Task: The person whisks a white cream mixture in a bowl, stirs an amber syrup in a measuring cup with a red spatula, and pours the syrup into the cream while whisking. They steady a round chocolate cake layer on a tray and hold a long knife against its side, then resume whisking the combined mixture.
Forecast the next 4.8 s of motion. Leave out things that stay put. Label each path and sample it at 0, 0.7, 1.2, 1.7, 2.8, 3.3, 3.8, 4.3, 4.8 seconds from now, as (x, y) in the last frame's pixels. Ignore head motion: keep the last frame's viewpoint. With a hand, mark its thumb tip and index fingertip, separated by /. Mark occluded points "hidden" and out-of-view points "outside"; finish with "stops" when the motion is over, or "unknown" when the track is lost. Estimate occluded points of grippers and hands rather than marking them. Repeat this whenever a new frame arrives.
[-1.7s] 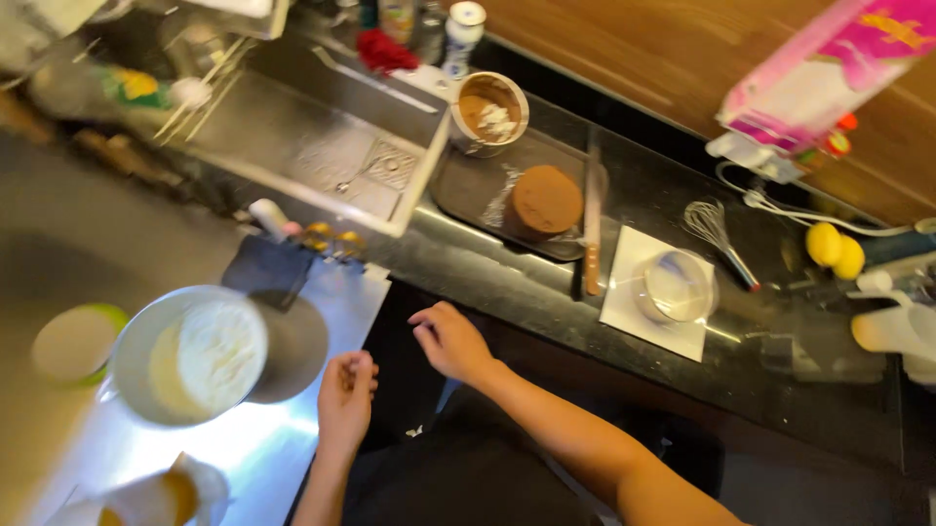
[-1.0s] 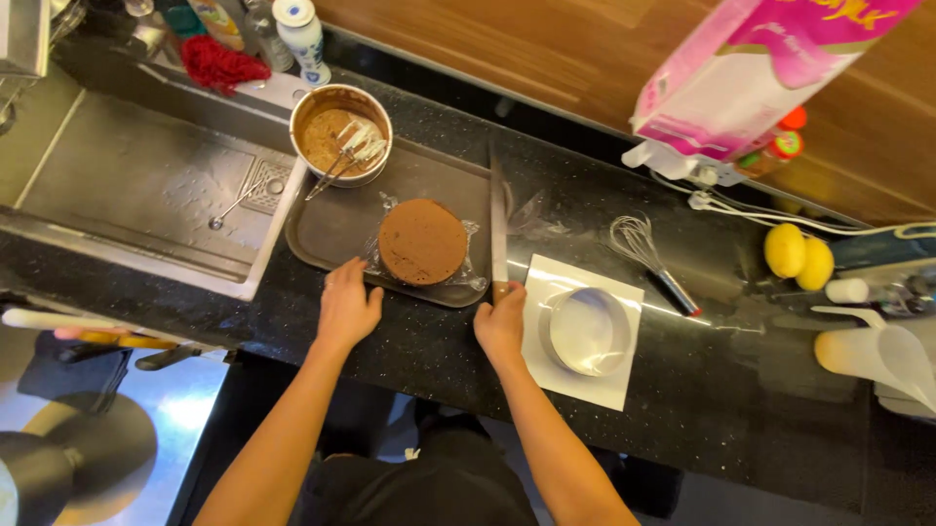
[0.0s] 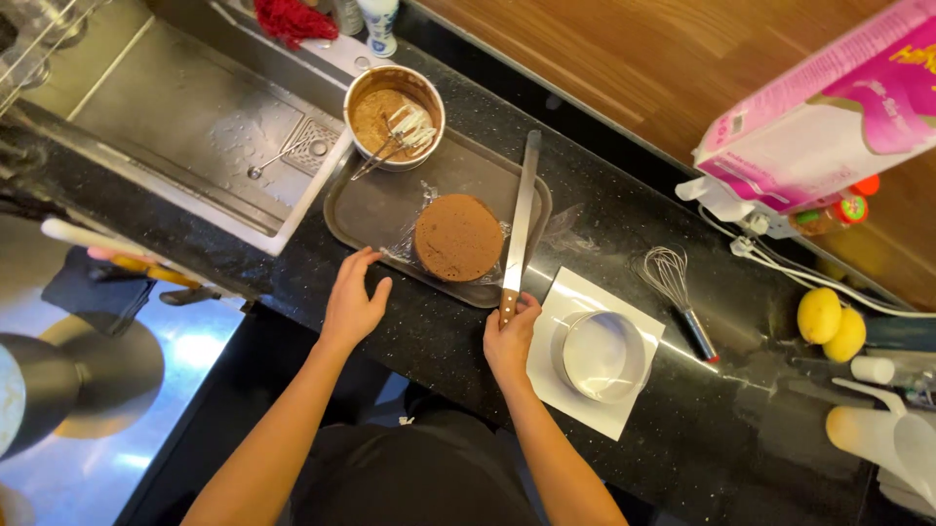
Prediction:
long knife with wooden handle: (521, 231) (518, 256) (518, 256) (518, 256) (518, 256) (518, 256) (478, 246) (486, 255) (499, 262)
wire whisk with red-tipped handle: (680, 302) (680, 302) (689, 295) hidden outside outside outside hidden hidden
left hand: (387, 280)/(376, 253) (274, 375)/(258, 359) (290, 387)/(272, 372) (150, 521)/(132, 525) outside outside outside (401, 328)/(393, 277) (449, 280)/(443, 231)
right hand: (496, 311)/(525, 295) (516, 302)/(548, 289) (681, 316)/(705, 312) (482, 344)/(479, 325) outside (257, 448)/(262, 435) (432, 355)/(467, 340) (439, 357)/(445, 349) (460, 355)/(448, 347)

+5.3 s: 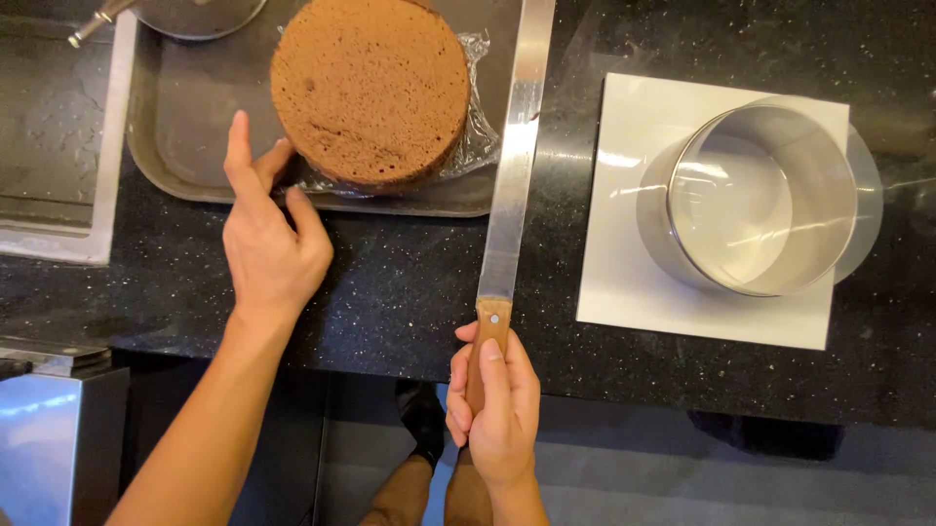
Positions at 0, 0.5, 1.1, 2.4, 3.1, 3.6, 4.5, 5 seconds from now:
long knife with wooden handle: (513, 168) (496, 173) (485, 171) (512, 169) (514, 168) (472, 169) (459, 165) (459, 163)
left hand: (293, 194)/(238, 127) (281, 200)/(249, 112) (426, 155)/(430, 51) (254, 183)/(233, 159) (358, 164)/(364, 78) (387, 142)/(397, 44) stops
right hand: (493, 346)/(462, 333) (484, 349)/(456, 340) (480, 353)/(450, 346) (493, 348)/(464, 341) (488, 360)/(457, 349) (473, 362)/(442, 352) stops

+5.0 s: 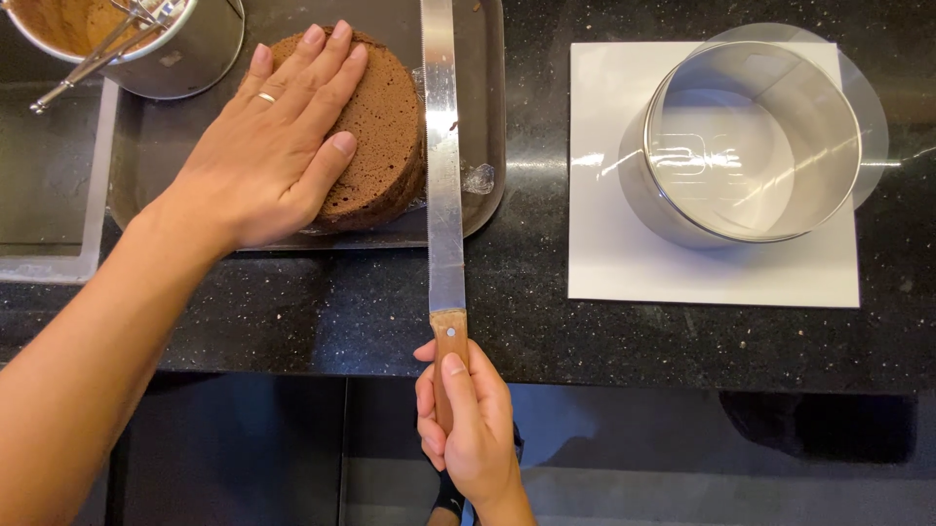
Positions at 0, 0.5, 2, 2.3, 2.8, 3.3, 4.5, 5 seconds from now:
long knife with wooden handle: (445, 172) (441, 171) (372, 221) (349, 235) (323, 245) (353, 235) (254, 208) (338, 236)
round chocolate cake: (336, 129) (336, 129) (333, 140) (327, 143) (317, 142) (380, 137) stops
left hand: (345, 139)/(353, 50) (343, 138)/(346, 41) (339, 151)/(339, 64) (334, 146)/(332, 67) (319, 143)/(314, 64) (261, 124)/(294, 82) (113, 162)/(207, 105) outside/(15, 277)
right hand: (453, 356)/(421, 356) (452, 357)/(422, 356) (382, 354)/(358, 358) (358, 396)/(338, 404) (330, 359)/(310, 368) (365, 375)/(341, 377) (289, 373)/(270, 375) unknown

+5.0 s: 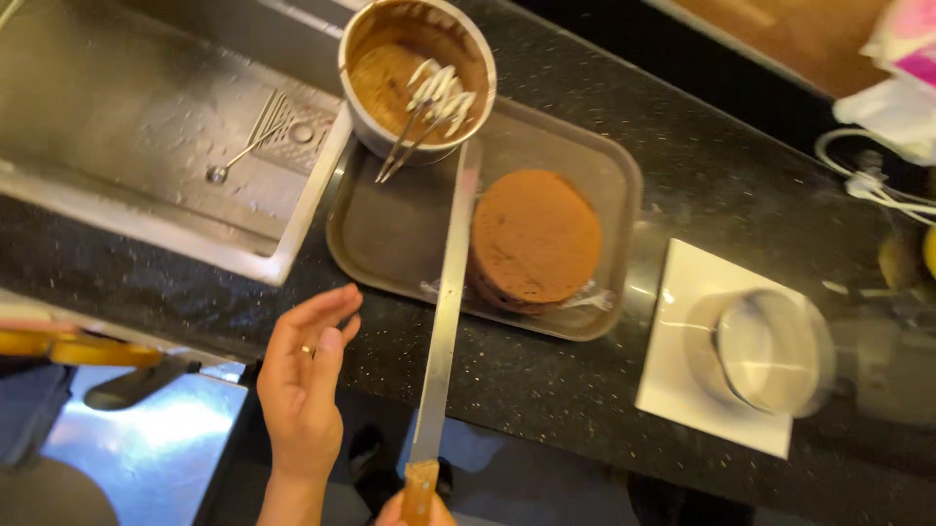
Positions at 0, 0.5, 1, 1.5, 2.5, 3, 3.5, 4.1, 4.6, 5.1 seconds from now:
long knife with wooden handle: (497, 287) (503, 318) (580, 241) (580, 222) (599, 206) (600, 206) (615, 206) stops
left hand: (334, 330)/(337, 295) (437, 279)/(433, 257) (462, 269)/(449, 254) (633, 165)/(595, 134) (499, 131)/(498, 129) (586, 242)/(582, 230) outside (796, 517)/(776, 496) outside outside/(571, 506)

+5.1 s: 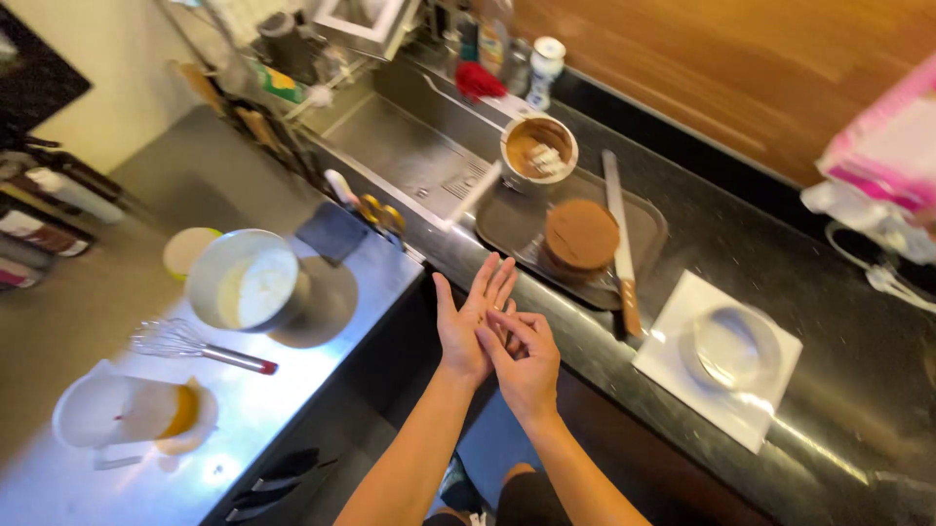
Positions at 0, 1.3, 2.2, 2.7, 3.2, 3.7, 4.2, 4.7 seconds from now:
wire whisk with red-tipped handle: (202, 348) (202, 348) (202, 348) (202, 348) (202, 348) (202, 348) (228, 362) (255, 272)
clear measuring cup of amber syrup: (124, 409) (124, 409) (124, 409) (124, 409) (124, 409) (124, 409) (141, 426) (152, 431)
left hand: (432, 277)/(497, 253) (393, 88)/(433, 93) (371, 117)/(405, 124) (357, 104)/(394, 113) (278, 156)/(323, 146) (97, 445)/(95, 450) (111, 447)/(127, 467) (110, 454)/(140, 464)
right hand: (480, 335)/(491, 312) (438, 119)/(443, 102) (534, 151)/(535, 126) (550, 176)/(540, 157) (533, 136)/(539, 123) (325, 233)/(304, 216) (249, 391)/(231, 384) (244, 278)/(250, 283)

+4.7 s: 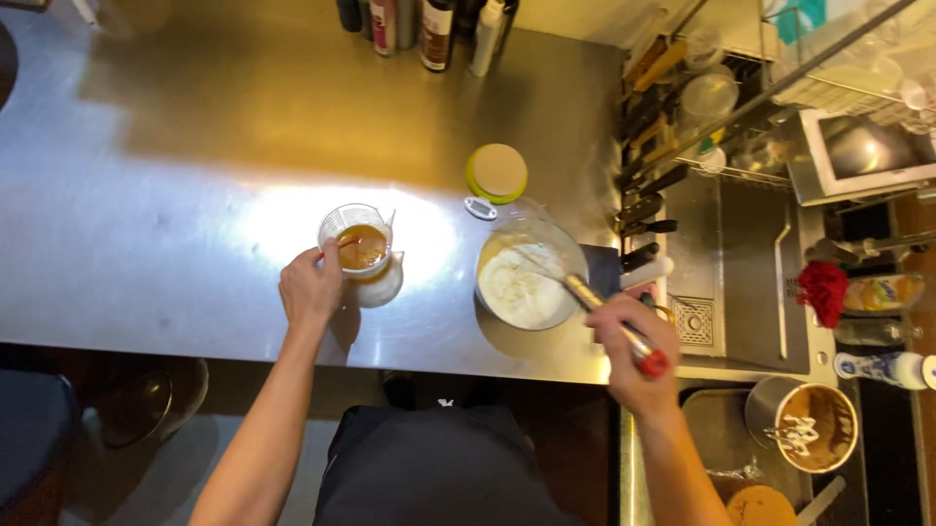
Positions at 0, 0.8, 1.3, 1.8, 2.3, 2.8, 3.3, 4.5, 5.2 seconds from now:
wire whisk with red-tipped handle: (578, 288) (568, 285) (567, 292) (552, 304) (539, 326) (552, 332) (544, 326) (563, 322) (543, 350)
clear measuring cup of amber syrup: (357, 243) (451, 272) (456, 268) (462, 263) (467, 262) (468, 272) (468, 284) stops
metal bowl of white cream: (531, 275) (531, 275) (531, 275) (516, 303) (510, 319) (505, 330) (507, 344) (525, 330) (520, 340)
left hand: (332, 239)/(329, 259) (473, 270)/(431, 293) (482, 268)/(444, 280) (484, 269)/(447, 278) (486, 274)/(450, 285) (488, 291)/(449, 296) (488, 305)/(449, 310) (501, 305)/(461, 314) (503, 310)/(469, 311)
right hand: (595, 321)/(588, 325) (591, 285)/(579, 283) (591, 289)/(580, 290) (568, 296)/(557, 309) (560, 312)/(549, 322) (571, 321)/(556, 328) (563, 327)/(549, 335) (590, 320)/(574, 323) (570, 344)/(558, 355)

